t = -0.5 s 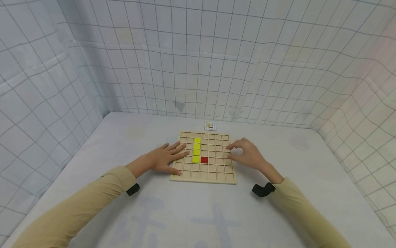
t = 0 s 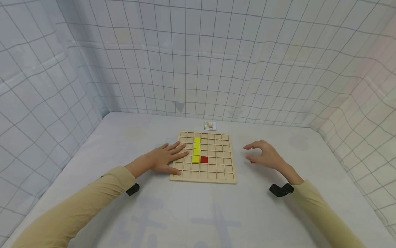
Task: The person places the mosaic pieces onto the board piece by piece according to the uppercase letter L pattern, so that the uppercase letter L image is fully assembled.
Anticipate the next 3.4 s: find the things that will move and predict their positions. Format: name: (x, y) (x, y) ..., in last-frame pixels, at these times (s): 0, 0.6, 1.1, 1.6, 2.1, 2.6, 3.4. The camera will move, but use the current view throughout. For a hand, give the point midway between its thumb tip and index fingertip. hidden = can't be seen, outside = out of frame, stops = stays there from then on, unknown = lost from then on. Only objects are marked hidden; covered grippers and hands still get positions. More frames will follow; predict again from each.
red square mosaic tile: hidden (253, 160) (252, 160) (250, 160) (239, 157) (224, 155) (212, 160)
right hand: (239, 153) (247, 159) (247, 161) (245, 161) (234, 158) (219, 156) (206, 160)

